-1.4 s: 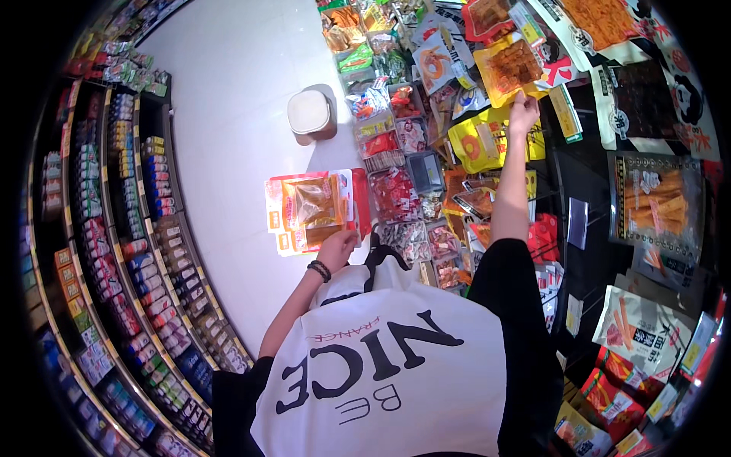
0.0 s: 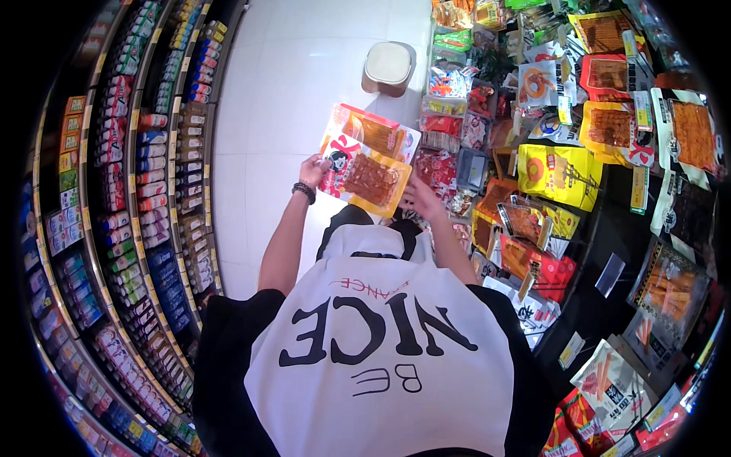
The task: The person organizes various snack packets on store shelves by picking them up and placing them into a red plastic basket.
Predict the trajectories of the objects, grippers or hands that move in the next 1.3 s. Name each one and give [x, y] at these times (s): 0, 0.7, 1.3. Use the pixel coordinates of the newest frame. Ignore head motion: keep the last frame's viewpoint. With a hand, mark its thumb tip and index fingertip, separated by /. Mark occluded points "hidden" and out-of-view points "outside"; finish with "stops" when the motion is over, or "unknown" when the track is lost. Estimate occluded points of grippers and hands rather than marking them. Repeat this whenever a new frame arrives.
left hand: [329, 163]/[329, 158] [322, 166]/[316, 155] [376, 191]/[378, 185]
right hand: [413, 174]/[401, 176] [404, 195]/[406, 190] [520, 163]/[517, 160]

